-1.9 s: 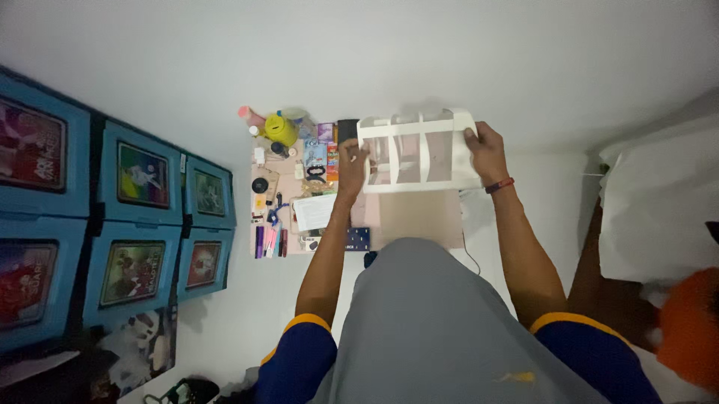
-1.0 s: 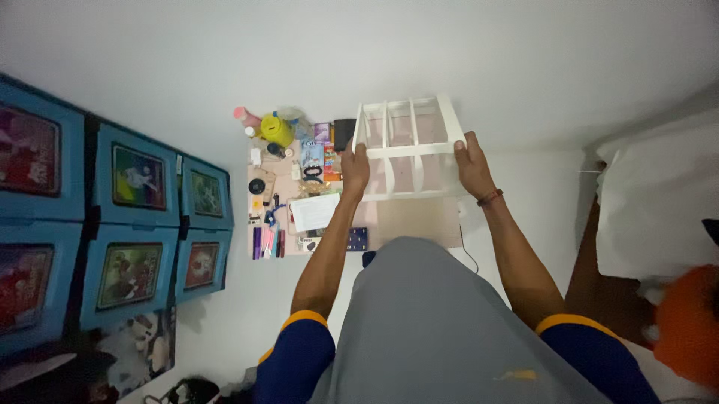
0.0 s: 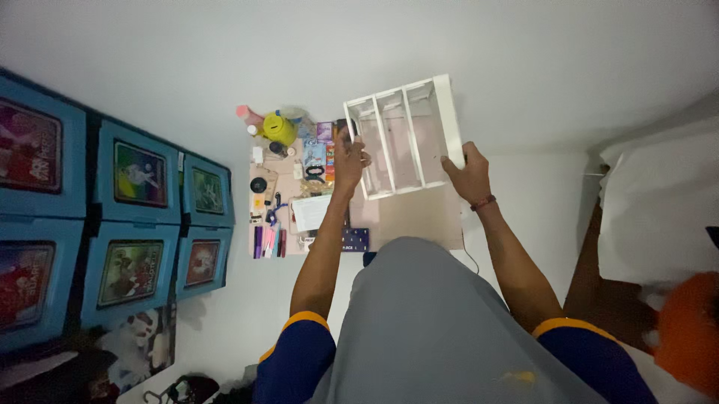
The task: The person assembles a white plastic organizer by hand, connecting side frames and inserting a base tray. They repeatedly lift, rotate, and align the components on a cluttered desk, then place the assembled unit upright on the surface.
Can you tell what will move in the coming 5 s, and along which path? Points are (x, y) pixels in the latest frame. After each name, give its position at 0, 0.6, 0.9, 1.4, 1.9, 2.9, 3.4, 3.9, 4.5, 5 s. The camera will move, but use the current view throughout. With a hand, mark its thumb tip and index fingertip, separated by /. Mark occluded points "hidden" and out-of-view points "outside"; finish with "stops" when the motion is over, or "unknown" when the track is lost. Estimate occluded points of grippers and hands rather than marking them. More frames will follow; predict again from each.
white plastic organizer frame: (404, 137) (399, 152) (402, 157) (416, 147) (418, 131) (414, 125) (411, 124) (415, 122) (427, 122) (427, 121)
left hand: (359, 141)/(350, 133) (372, 144)/(364, 126) (376, 151)/(370, 130) (358, 135)/(373, 146) (358, 135)/(367, 149) (358, 143)/(367, 143) (349, 138)/(359, 156) (335, 139)/(361, 144) (433, 185)/(404, 149) (421, 174)/(399, 152)
right hand: (444, 158)/(459, 162) (443, 159)/(456, 155) (459, 127)/(459, 125) (469, 136)/(462, 138) (466, 129)/(459, 131) (473, 140)/(474, 143) (465, 132)/(463, 141) (466, 131)/(468, 139) (447, 127)/(453, 122) (429, 123)/(433, 123)

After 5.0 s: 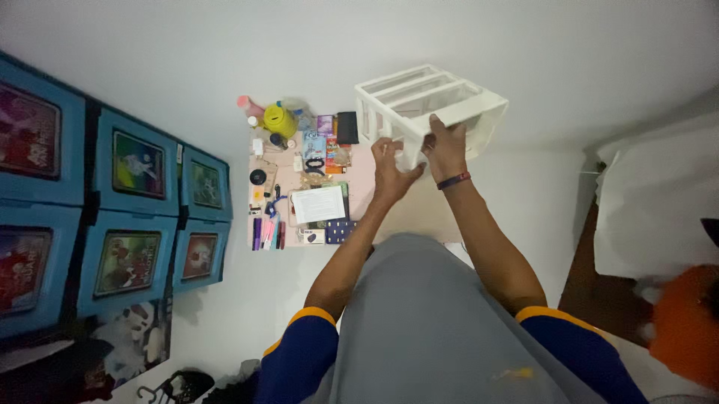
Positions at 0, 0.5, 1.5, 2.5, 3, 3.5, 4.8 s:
white plastic organizer frame: (429, 114) (408, 114) (420, 113) (410, 115) (408, 108) (409, 98) (403, 103)
left hand: (423, 168)/(401, 146) (370, 133)/(367, 133) (372, 114)/(373, 116) (382, 136)/(372, 119) (376, 130)/(369, 120) (374, 124)/(370, 110) (343, 154)/(353, 153)
right hand: (432, 116)/(436, 116) (481, 95)/(491, 86) (468, 106)/(462, 118) (448, 132)/(445, 116) (447, 132)/(450, 122) (443, 123)/(448, 108) (477, 131)/(465, 129)

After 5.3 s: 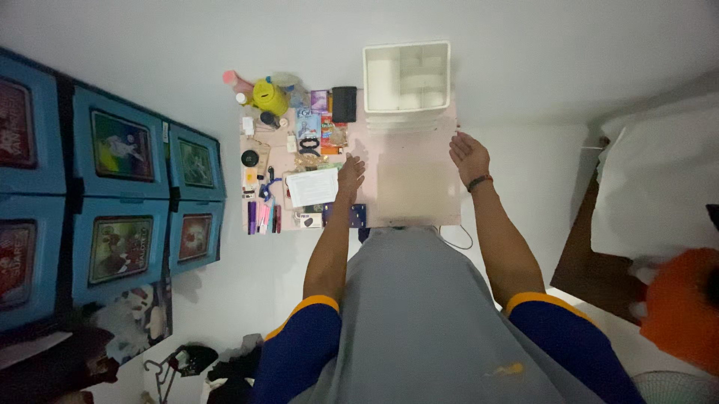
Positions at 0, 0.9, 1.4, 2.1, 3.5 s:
translucent plastic drawer tray: (411, 192) (406, 193) (406, 187) (402, 150) (404, 139)
left hand: (349, 150)/(361, 153) (381, 180)/(383, 176) (381, 175)/(381, 172) (375, 145)/(373, 136) (372, 141)/(366, 130)
right hand: (469, 138)/(460, 133) (435, 183)/(433, 180) (433, 174)/(432, 172) (433, 143)/(439, 137) (438, 136)/(440, 126)

